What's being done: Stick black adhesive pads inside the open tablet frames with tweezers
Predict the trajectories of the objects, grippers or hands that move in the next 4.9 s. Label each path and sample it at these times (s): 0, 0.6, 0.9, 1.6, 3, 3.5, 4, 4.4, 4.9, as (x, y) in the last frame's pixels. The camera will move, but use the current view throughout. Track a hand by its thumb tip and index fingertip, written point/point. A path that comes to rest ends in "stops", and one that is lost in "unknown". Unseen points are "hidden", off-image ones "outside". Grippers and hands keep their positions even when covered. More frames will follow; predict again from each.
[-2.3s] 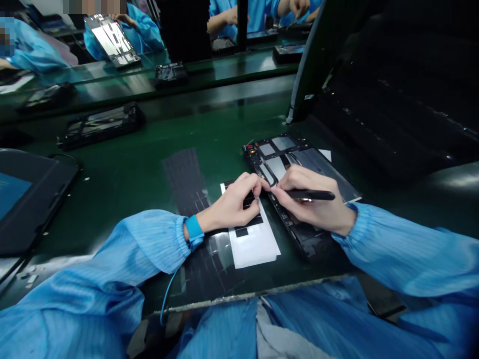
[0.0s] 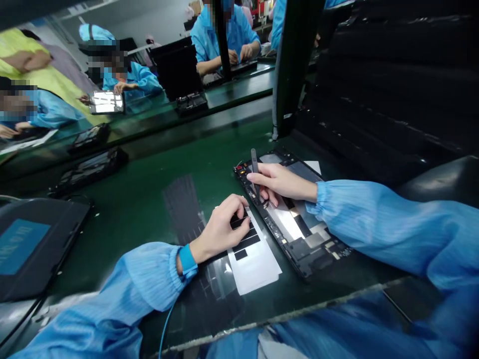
black tweezers: (255, 172) (256, 171) (255, 170) (258, 167) hidden (304, 148) (275, 147) (271, 151) (263, 171)
open black tablet frame: (293, 211) (293, 211) (293, 211) (293, 211) (292, 224) (273, 185) (206, 166) (163, 154) (163, 154)
left hand: (245, 217)/(238, 220) (247, 227)/(246, 232) (247, 227)/(247, 235) (249, 234)/(251, 238) (266, 186)/(246, 203) (244, 153)/(224, 149) unknown

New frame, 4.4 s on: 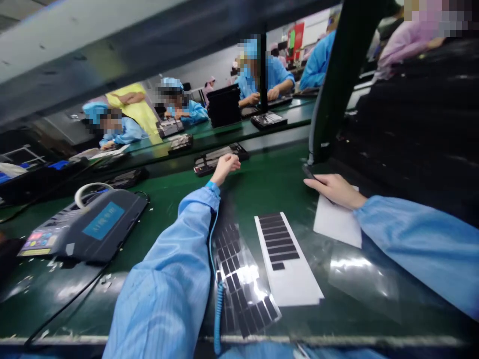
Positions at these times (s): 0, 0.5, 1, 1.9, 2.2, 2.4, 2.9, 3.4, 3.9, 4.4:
black tweezers: (309, 174) (304, 189) (296, 228) outside (413, 262) (409, 238) (374, 219) (352, 200) (344, 192) (356, 193)
blank white backing sheet: (338, 217) (338, 217) (338, 217) (338, 217) (377, 228) (372, 227) (363, 224) (355, 210) (351, 207) (361, 206)
left hand: (237, 156)/(240, 159) (282, 258)/(276, 240) (275, 254)/(272, 236) (352, 331)/(360, 282) (391, 358)/(398, 302) (361, 292)/(346, 239) (356, 264)/(344, 220) (340, 232)/(331, 202) (351, 254)/(342, 215) (355, 249)/(346, 213)
right hand: (303, 181)/(318, 191) (290, 196)/(304, 207) (281, 241)/(287, 244) (462, 306)/(421, 287) (406, 254)/(397, 227) (390, 237)/(388, 215) (367, 217)/(370, 203) (347, 202)/(355, 196) (342, 196)/(349, 192) (354, 198)/(358, 193)

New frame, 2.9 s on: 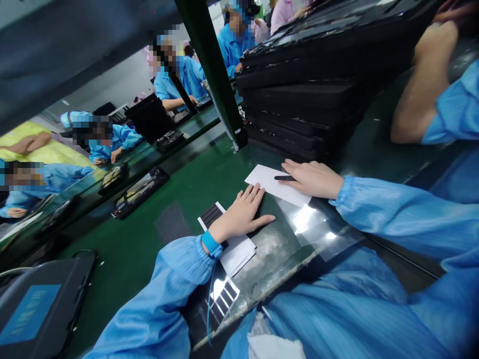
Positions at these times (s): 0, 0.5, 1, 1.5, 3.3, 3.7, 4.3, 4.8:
black tweezers: (285, 177) (269, 170) (263, 166) (268, 164) hidden hidden hidden (292, 236)
open black tablet frame: hidden hidden hidden hidden (204, 138) (205, 137) (188, 165) (218, 215)
blank white backing sheet: (278, 185) (270, 177) (269, 176) (272, 173) hidden (273, 179) stops
left hand: (277, 220)/(266, 189) (265, 200)/(257, 177) (273, 214)/(265, 185) (275, 208)/(267, 182) (229, 228)/(228, 205) (232, 227)/(230, 204) (227, 231)/(225, 209) (219, 235)/(216, 211)
right hand: (279, 179)/(281, 166) (265, 174)/(271, 166) (261, 170)/(267, 164) (267, 168)/(271, 163) unknown

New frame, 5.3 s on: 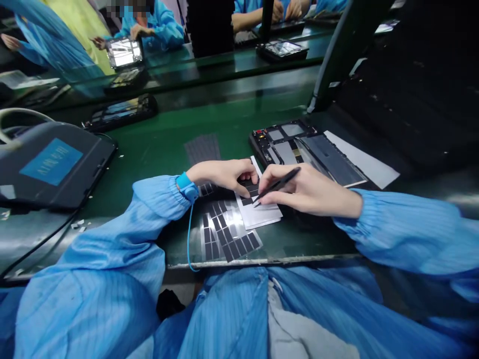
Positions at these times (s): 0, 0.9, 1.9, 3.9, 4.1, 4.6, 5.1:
black tweezers: (278, 185) (270, 178) (309, 144) (246, 149) (292, 117) (279, 132) (281, 130)
left hand: (251, 197)/(253, 186) (251, 199)/(255, 184) (258, 175)/(262, 170) (214, 211)/(216, 190) (246, 171)/(234, 172) (263, 183)/(257, 178) (263, 185)/(261, 192)
right hand: (260, 200)/(262, 194) (256, 186)/(268, 185) (284, 145)/(300, 155) (228, 154)/(239, 162) (272, 111)/(287, 123) (267, 134)/(276, 142) (267, 130)/(276, 139)

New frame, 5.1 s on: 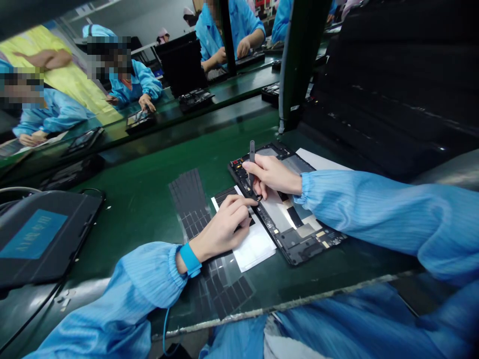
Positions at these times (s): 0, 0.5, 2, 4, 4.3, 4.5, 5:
black tweezers: (252, 163) (253, 160) (306, 148) (293, 142) (330, 158) (368, 174) (276, 200)
open black tablet frame: (287, 203) (287, 203) (280, 169) (138, 156) stops
open black tablet frame: (272, 93) (272, 93) (272, 93) hidden (281, 178) (326, 207) (300, 220)
left hand: (246, 220)/(243, 230) (245, 222)/(250, 229) (249, 138)/(232, 142) unknown
right hand: (239, 165)/(250, 171) (243, 162)/(251, 167) (296, 126)/(303, 142) (284, 139)/(287, 147) unknown

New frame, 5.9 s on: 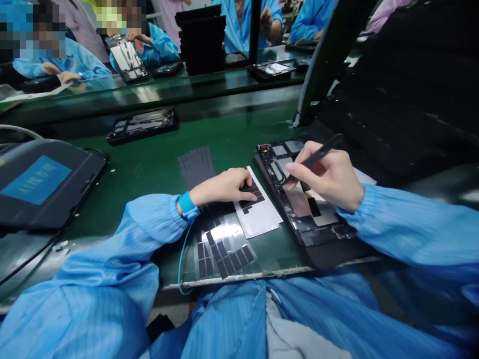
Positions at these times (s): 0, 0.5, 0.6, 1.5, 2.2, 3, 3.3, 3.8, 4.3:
black tweezers: (313, 159) (314, 163) (314, 163) hidden (225, 188) (289, 155) (286, 151) stops
left hand: (257, 198)/(250, 190) (263, 196)/(266, 187) (263, 196)/(266, 187) (254, 196)/(262, 199) (210, 213)/(214, 207) (251, 180)/(241, 186) (265, 200)/(265, 192) (264, 204)/(265, 200) (261, 202)/(267, 204)

